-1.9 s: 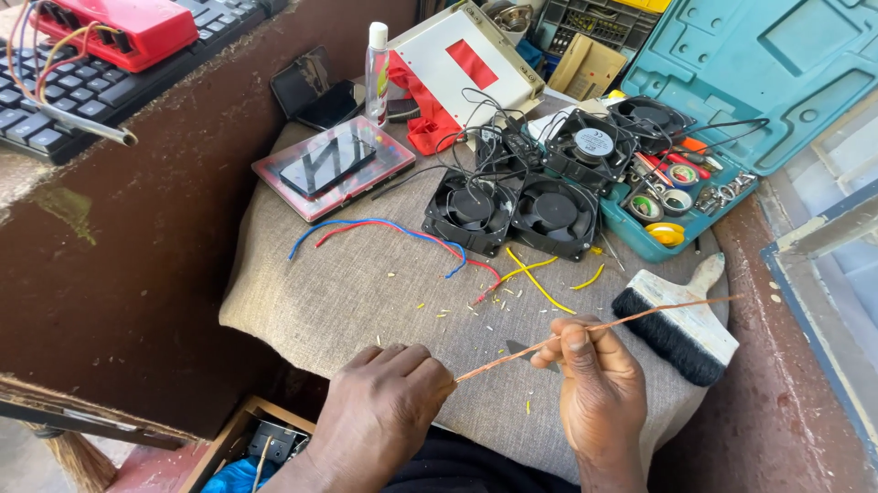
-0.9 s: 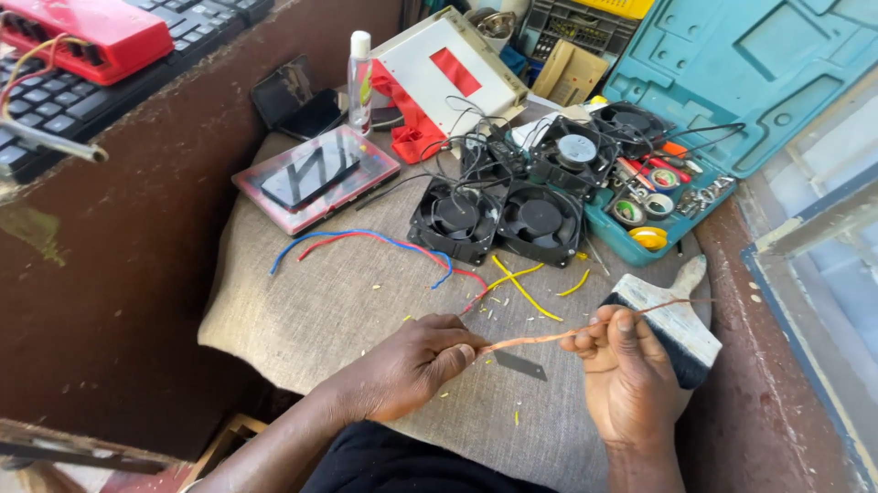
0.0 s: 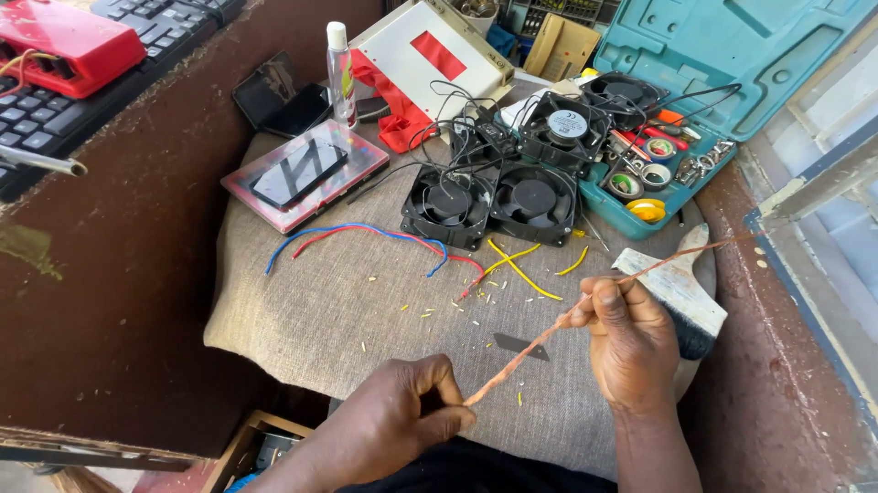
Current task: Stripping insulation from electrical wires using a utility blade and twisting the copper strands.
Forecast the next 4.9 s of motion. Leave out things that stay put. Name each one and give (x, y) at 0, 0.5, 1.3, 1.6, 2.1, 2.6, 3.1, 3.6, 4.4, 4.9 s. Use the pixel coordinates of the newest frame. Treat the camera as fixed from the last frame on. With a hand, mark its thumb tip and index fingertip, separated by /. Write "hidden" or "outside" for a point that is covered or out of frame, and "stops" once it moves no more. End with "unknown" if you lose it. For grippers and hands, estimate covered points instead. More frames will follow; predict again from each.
bare twisted copper wire: (565, 319) (544, 305) (423, 305) (421, 333) (418, 336) (422, 331) (413, 335) (366, 300) (334, 294) (403, 331)
left hand: (470, 416)/(449, 416) (426, 375)/(419, 348) (425, 302)/(455, 315) (413, 324)/(448, 329) (417, 333)/(435, 339) (405, 322)/(426, 323) (411, 331)/(434, 324) (364, 288)/(381, 284) (366, 302)/(379, 291) (397, 340)/(422, 336)
right hand: (604, 290)/(585, 287) (574, 286)/(559, 288) (467, 313)/(418, 347) (452, 364)/(414, 396) (440, 374)/(433, 391) (459, 360)/(468, 343) (473, 361)/(464, 393) (478, 387)/(494, 358) (512, 388)/(491, 404) (448, 349)/(449, 333)

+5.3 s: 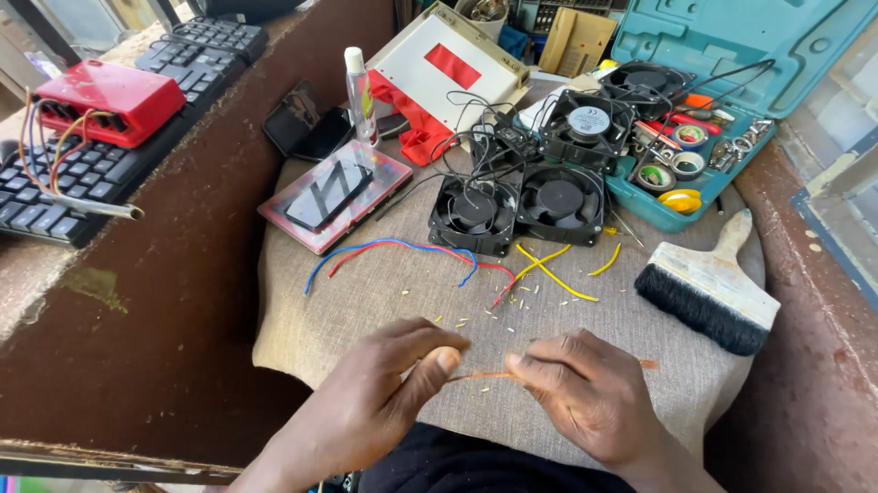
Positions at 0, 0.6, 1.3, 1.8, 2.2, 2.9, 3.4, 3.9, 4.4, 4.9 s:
bare twisted copper wire: (494, 374) (488, 413) (476, 399) (467, 399) (483, 395) (450, 363) (474, 369) (520, 380) (546, 360) (484, 363)
left hand: (458, 365)/(462, 365) (453, 429)/(460, 441) (427, 398)/(425, 373) (413, 409)/(402, 415) (409, 440)/(384, 442) (471, 397)/(476, 408) (383, 336)/(406, 313) (368, 324)/(394, 288) (418, 369)/(405, 368) (405, 368)/(401, 366)
right hand: (517, 374)/(510, 358) (505, 421)/(502, 403) (527, 404)/(514, 417) (538, 396)/(531, 391) (539, 394)/(535, 379) (454, 376)/(443, 358) (515, 396)/(505, 394) (581, 398)/(566, 385) (600, 368)/(588, 348) (472, 377)/(470, 344)

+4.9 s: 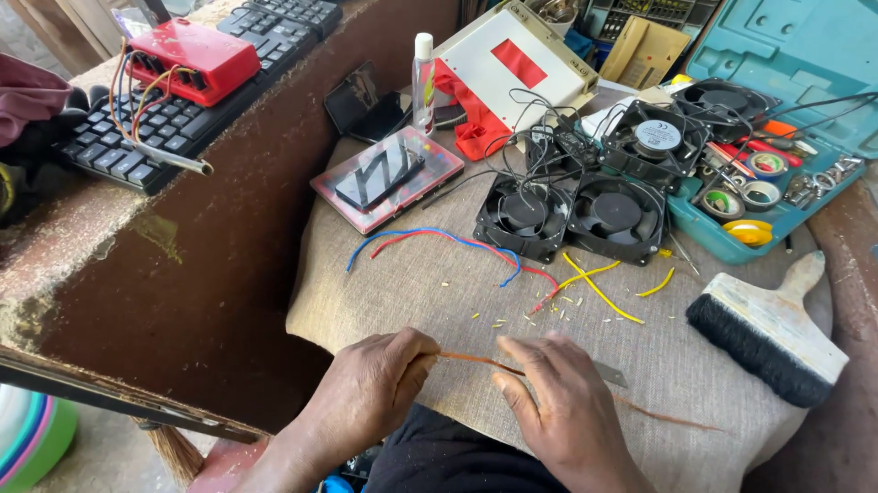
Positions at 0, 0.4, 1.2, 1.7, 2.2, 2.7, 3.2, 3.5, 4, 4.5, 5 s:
bare twisted copper wire: (514, 370) (516, 396) (508, 434) (491, 422) (509, 429) (518, 428) (518, 430) (518, 451) (529, 442) (542, 424) (551, 416)
left hand: (434, 362)/(431, 360) (450, 367)/(464, 400) (474, 443)/(475, 456) (449, 412)/(454, 400) (422, 417)/(458, 370) (456, 431)/(463, 425) (457, 429)/(457, 371) (447, 393)/(484, 437) (471, 427)/(466, 420) (437, 374)/(470, 411) (467, 432)/(464, 436)
right hand: (500, 382)/(502, 348) (514, 398)/(497, 384) (511, 427)/(506, 422) (496, 428)/(487, 447) (518, 436)/(513, 426) (523, 442)/(513, 429) (520, 439)/(508, 439) (528, 454)/(530, 444) (537, 447)/(536, 461) (556, 429)/(550, 421) (559, 423)/(559, 416)

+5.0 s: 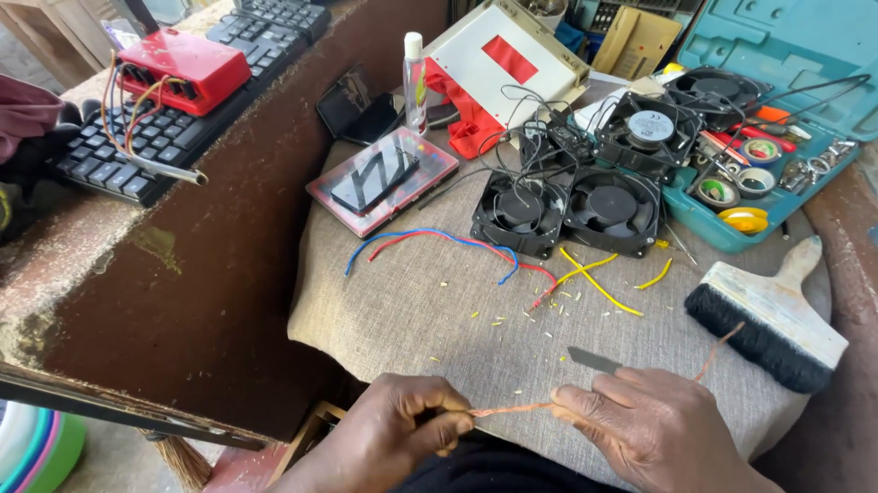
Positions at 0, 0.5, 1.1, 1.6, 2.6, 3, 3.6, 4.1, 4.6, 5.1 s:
bare twisted copper wire: (551, 404) (558, 416) (565, 430) (558, 436) (620, 417) (486, 396) (443, 328) (462, 386) (466, 386) (472, 402)
left hand: (469, 422)/(466, 427) (472, 409)/(465, 399) (473, 423)/(484, 487) (457, 409)/(469, 388) (452, 395)/(463, 378) (446, 387)/(449, 360) (413, 351)/(431, 370) (442, 377)/(444, 438) (425, 394)/(444, 375) (453, 391)/(465, 452)
right hand: (560, 410)/(559, 404) (576, 432)/(568, 429) (578, 430)/(571, 415) (569, 444)/(589, 464) (488, 402)/(485, 391) (495, 396)/(498, 397) (457, 334)/(460, 334) (485, 386)/(475, 381) (479, 388)/(484, 392) (487, 399)/(484, 393)

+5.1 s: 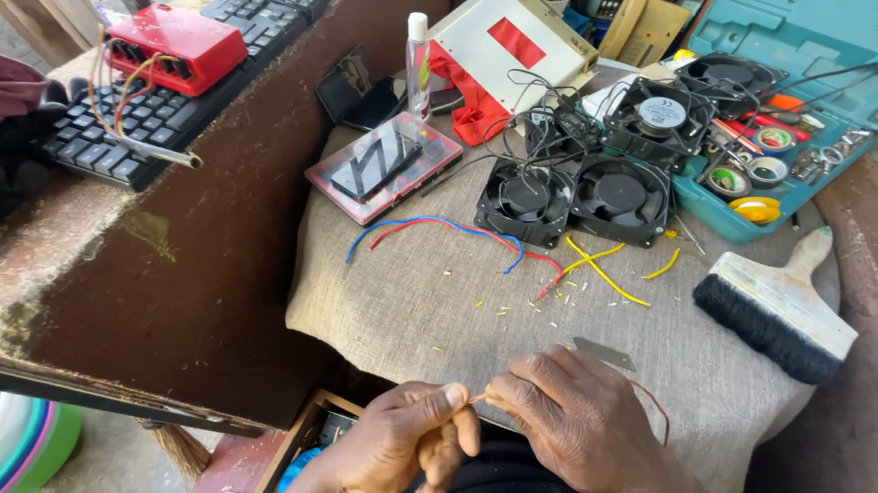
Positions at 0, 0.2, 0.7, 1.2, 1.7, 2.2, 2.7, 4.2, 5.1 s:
bare twisted copper wire: (481, 397) (478, 397) (486, 389) (574, 367) (570, 374) (579, 393) (593, 387) (566, 402) (484, 341)
left hand: (460, 386)/(473, 448) (466, 411)/(464, 416) (432, 366)/(469, 393) (449, 363)/(468, 407) (445, 374)/(450, 353) (439, 376)/(442, 448) (449, 401)/(441, 395) (449, 398)/(460, 360) (381, 285)/(403, 280)
right hand: (498, 394)/(494, 389) (495, 391)/(493, 393) (496, 387)/(498, 381) (586, 387)/(576, 359) (585, 377)/(570, 391) (611, 404)/(594, 380) (610, 399)/(596, 398) (584, 410)/(572, 422) (579, 399)/(550, 393)

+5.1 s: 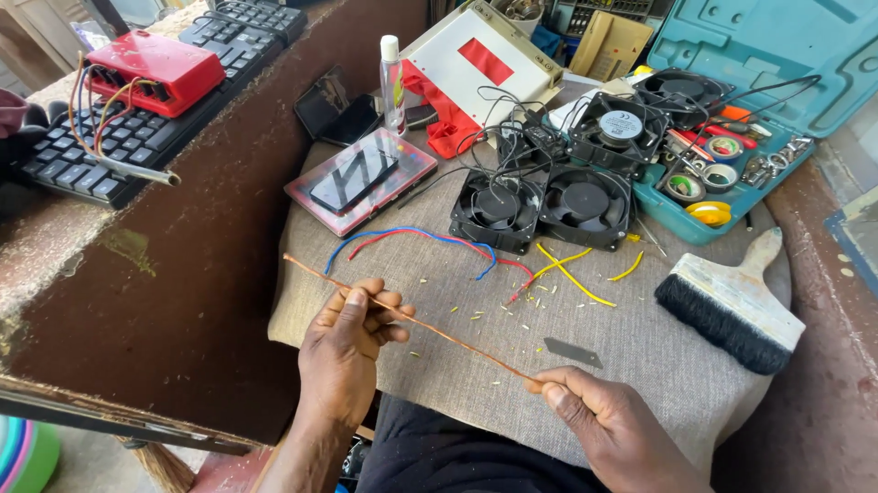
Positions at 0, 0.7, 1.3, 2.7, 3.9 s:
bare twisted copper wire: (460, 342) (463, 327) (505, 372) (502, 352) (454, 325)
left hand: (359, 292)/(381, 286) (362, 305)/(377, 285) (496, 383)/(513, 374) (479, 374)/(482, 348) (381, 304)/(411, 278)
right hand: (550, 394)/(524, 390) (589, 363)/(591, 355) (599, 385)/(605, 372) (520, 348)/(484, 341) (510, 368)/(516, 353)

